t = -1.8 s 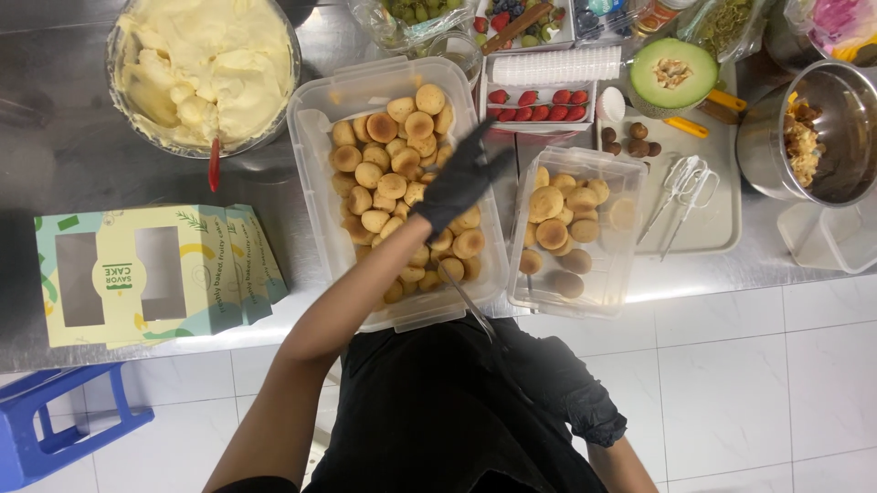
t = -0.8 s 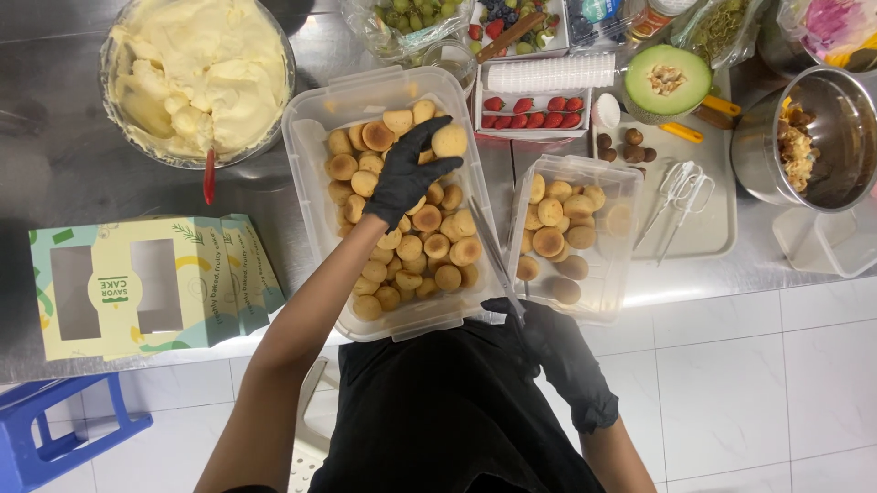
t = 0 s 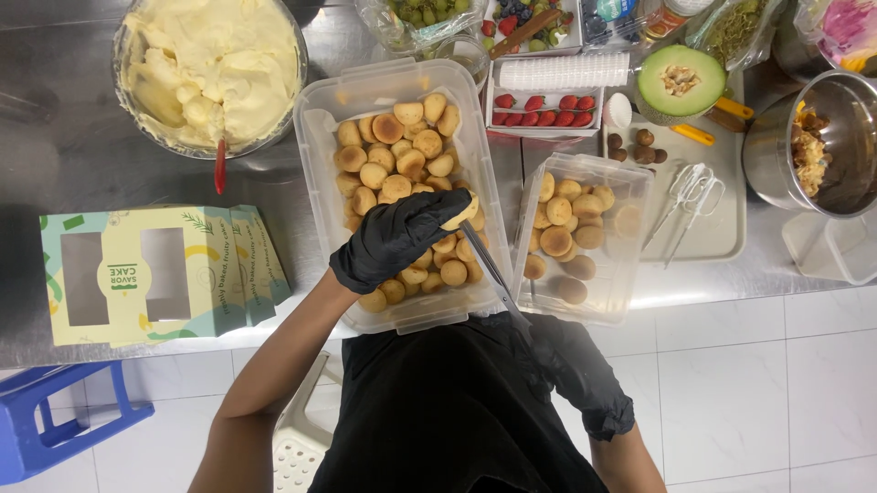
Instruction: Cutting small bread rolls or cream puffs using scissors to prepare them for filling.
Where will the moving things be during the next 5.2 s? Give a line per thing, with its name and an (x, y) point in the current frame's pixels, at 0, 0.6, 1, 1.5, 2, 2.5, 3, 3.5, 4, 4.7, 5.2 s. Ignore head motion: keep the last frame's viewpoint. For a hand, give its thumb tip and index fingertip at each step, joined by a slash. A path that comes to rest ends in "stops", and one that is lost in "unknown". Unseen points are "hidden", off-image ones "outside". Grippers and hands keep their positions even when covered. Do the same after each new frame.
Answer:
metal scissors with black handles: (510, 304) (504, 352) (514, 331) (512, 298) (501, 318) (503, 334) (488, 361) (493, 352) (520, 300) (511, 318) (517, 317)
golden cream puff: (462, 211) (512, 215) hidden hidden hidden hidden hidden hidden hidden hidden hidden
golden cream puff: (408, 112) (408, 112) (412, 114) (442, 177) (438, 218) (450, 250) (489, 218) hidden hidden hidden hidden
golden cream puff: (428, 142) (428, 142) (428, 142) (428, 142) (428, 142) (428, 142) (428, 142) (431, 143) (474, 185) (470, 224) (472, 211)
left hand: (441, 224)/(457, 198) (503, 234)/(506, 184) (407, 132)/(402, 102) (433, 173)/(450, 150) (438, 193)/(460, 211) (451, 236)/(469, 237) (500, 213)/(509, 189) (431, 160)/(430, 125) (476, 211)/(476, 164) (463, 244)/(479, 209) (477, 241)/(467, 204)
right hand: (532, 340)/(520, 321) (523, 388)/(511, 352) (531, 378)/(513, 347) (544, 345)/(534, 319) (530, 352)/(523, 324) (518, 365)/(502, 333) (512, 378)/(499, 348) (512, 375)/(502, 348) (532, 345)/(524, 314) (518, 356)/(511, 320) (531, 359)/(520, 338)

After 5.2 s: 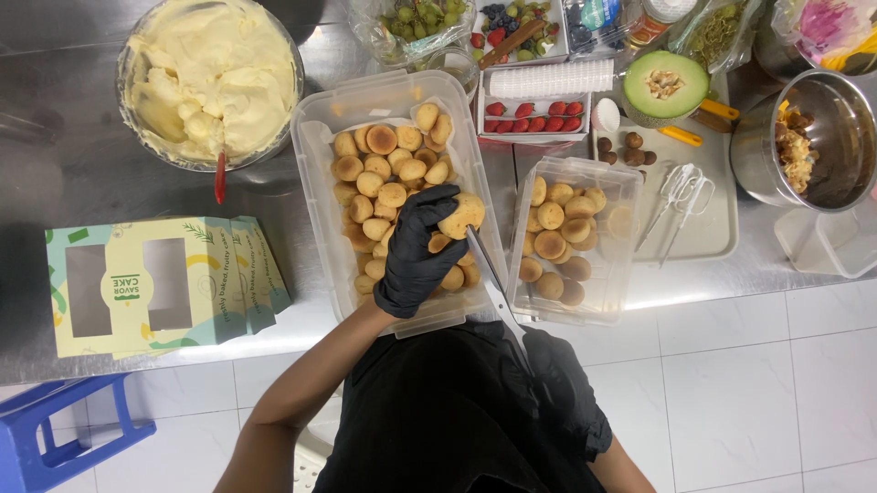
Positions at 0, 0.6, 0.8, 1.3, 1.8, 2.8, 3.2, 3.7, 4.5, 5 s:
metal scissors with black handles: (510, 319) (492, 338) (483, 349) (501, 332) (509, 318) (489, 327) (490, 332) (495, 341) (632, 353) (593, 324)
golden cream puff: (462, 215) (471, 194) (547, 215) (547, 215) (547, 215) (547, 215) (547, 215) (547, 215) hidden hidden
golden cream puff: (408, 137) (408, 137) (408, 137) (416, 139) (422, 141) (427, 220) (425, 227) (447, 240) (549, 228) hidden
left hand: (466, 244)/(455, 207) (488, 223)/(466, 182) (540, 247)/(534, 178) (420, 147)/(403, 121) (422, 156)/(420, 138) (405, 170)/(445, 220) (412, 180)/(447, 223) (446, 227)/(462, 234) (543, 214)/(549, 215) (379, 172)/(364, 152)
right hand: (525, 359)/(514, 339) (530, 377)/(516, 363) (521, 399)/(513, 373) (528, 385)/(526, 352) (530, 367)/(529, 339) (506, 364)/(489, 331) (493, 372)/(485, 329) (494, 374)/(489, 327) (614, 383)/(621, 343) (598, 347)/(588, 319)

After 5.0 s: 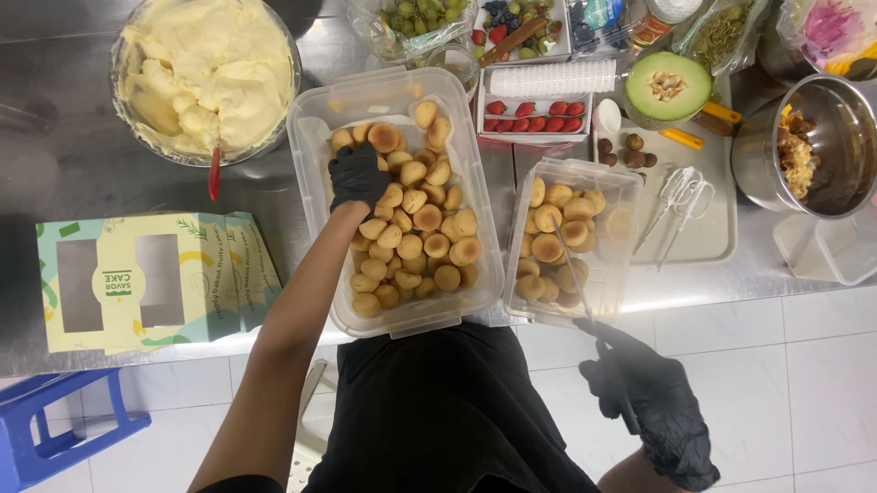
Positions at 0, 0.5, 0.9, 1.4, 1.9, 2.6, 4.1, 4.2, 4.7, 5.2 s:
metal scissors with black handles: (595, 329) (495, 303) (496, 314) (498, 325) (488, 311) (485, 361) (494, 307) (493, 306) (490, 311) (499, 308)
golden cream puff: hidden (426, 193) (434, 213) (452, 239) (459, 223) (454, 208) hidden hidden hidden hidden
golden cream puff: hidden hidden hidden hidden hidden hidden (451, 200) (453, 200) (458, 209) (465, 211)
left hand: (381, 169)/(366, 148) (414, 162)/(431, 167) (416, 168)/(445, 199) (450, 205)/(462, 232) (450, 200)/(466, 212) (443, 171)/(469, 189) (446, 175)/(472, 193) (447, 181)/(472, 199) (445, 198)/(471, 202) (466, 217)/(486, 194)
right hand: (599, 352)/(590, 323) (513, 341)/(502, 314) (516, 349)/(508, 321) (505, 364)/(497, 326) (477, 346)/(490, 299) (506, 407)/(499, 383) (509, 348)/(499, 318) (507, 346)/(492, 319) (501, 343)/(488, 328) (509, 343)/(513, 328)

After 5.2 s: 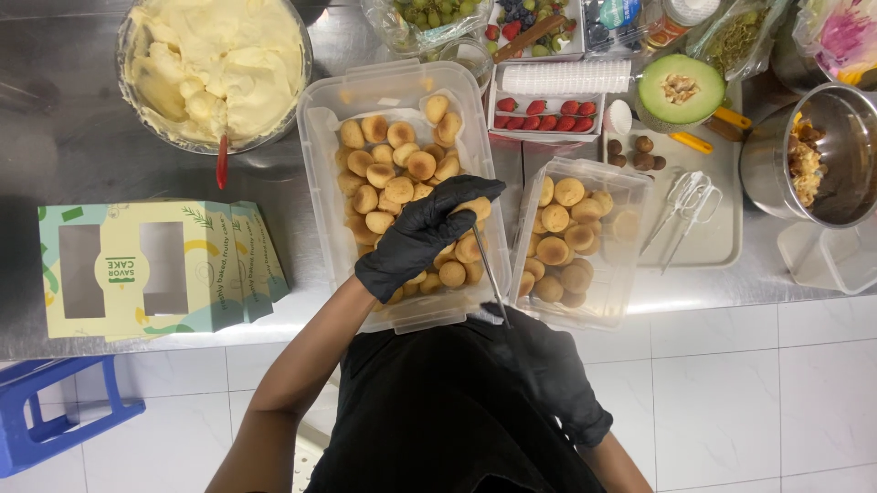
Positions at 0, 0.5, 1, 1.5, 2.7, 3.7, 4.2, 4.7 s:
metal scissors with black handles: (502, 307) (508, 308) (482, 352) (490, 331) (487, 315) (503, 301) (493, 314) (487, 324)
golden cream puff: hidden hidden hidden hidden hidden (443, 169) (438, 205) (447, 223)
left hand: (474, 215)/(494, 193) (457, 195)/(488, 175) (552, 211)/(569, 180) (424, 145)/(404, 119) (439, 185)/(456, 221) (426, 160)/(452, 137) (441, 168)/(454, 199) (453, 199)/(465, 221)
right hand: (510, 342)/(515, 327) (527, 351)/(520, 328) (502, 402)/(499, 384) (509, 377)/(514, 375) (510, 356)/(504, 327) (529, 348)/(525, 324) (520, 355)/(505, 325) (494, 362)/(486, 330)

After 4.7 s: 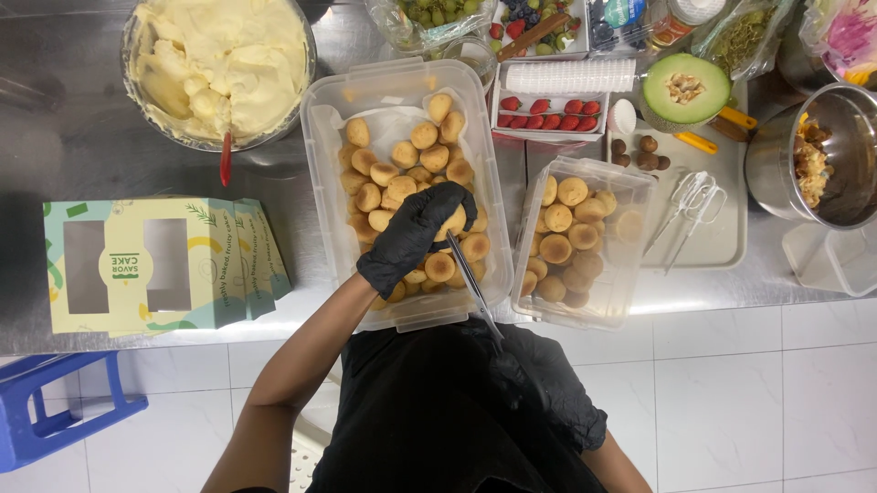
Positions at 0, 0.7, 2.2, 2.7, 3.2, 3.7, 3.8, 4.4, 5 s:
metal scissors with black handles: (491, 323) (517, 306) (481, 361) (478, 352) (493, 328) (505, 313) (501, 312) stops
golden cream puff: hidden hidden hidden hidden (428, 169) (456, 206) (452, 209) (456, 217) (460, 218)
left hand: (457, 197)/(470, 219) (457, 232)/(476, 206) (390, 165)/(385, 141) (408, 193)/(404, 137) (417, 178)/(430, 155) (450, 199)/(483, 188) (448, 193)/(474, 193) (445, 195)/(467, 210) (441, 196)/(469, 206)
right hand: (497, 361)/(489, 329) (515, 347)/(506, 328) (504, 387)/(497, 360) (507, 387)/(498, 358) (500, 368)/(495, 325) (530, 357)/(509, 326) (527, 356)/(507, 329) (504, 357)/(495, 329) (512, 353)/(515, 324)

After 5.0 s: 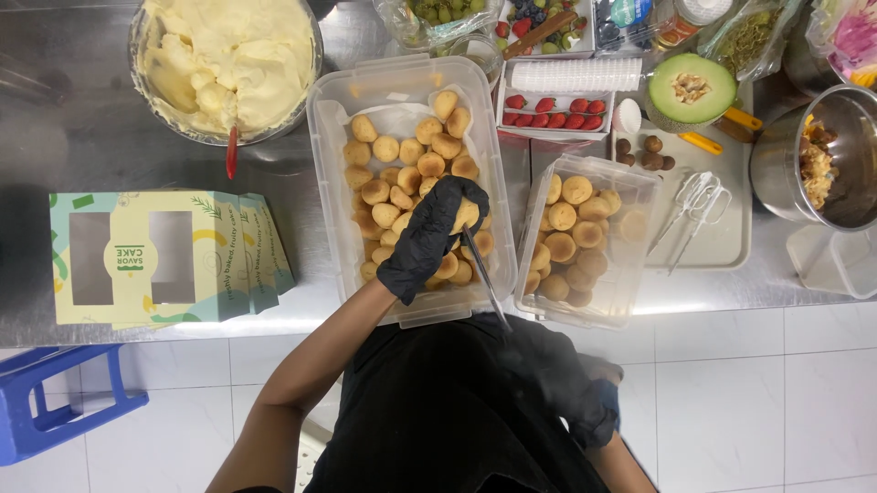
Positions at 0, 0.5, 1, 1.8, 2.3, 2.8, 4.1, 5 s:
metal scissors with black handles: (500, 312) (497, 322) (479, 350) (485, 316) (490, 318) (489, 326) (479, 358) (481, 312)
golden cream puff: (465, 214) (451, 203) (566, 236) hidden hidden hidden hidden hidden
golden cream puff: hidden hidden hidden (419, 192) (440, 215) (444, 227) (465, 211) hidden
left hand: (447, 191)/(474, 202) (472, 186)/(494, 193) (520, 211)/(524, 176) (405, 148)/(437, 184) (431, 172)/(456, 210) (437, 199)/(462, 228) (455, 180)/(485, 188) (420, 201)/(423, 190)
right hand: (515, 350)/(518, 321) (505, 361)/(500, 328) (491, 394)/(489, 369) (507, 350)/(498, 319) (508, 352)/(491, 324) (498, 358)/(487, 327) (517, 397)/(505, 368) (507, 358)/(504, 325)

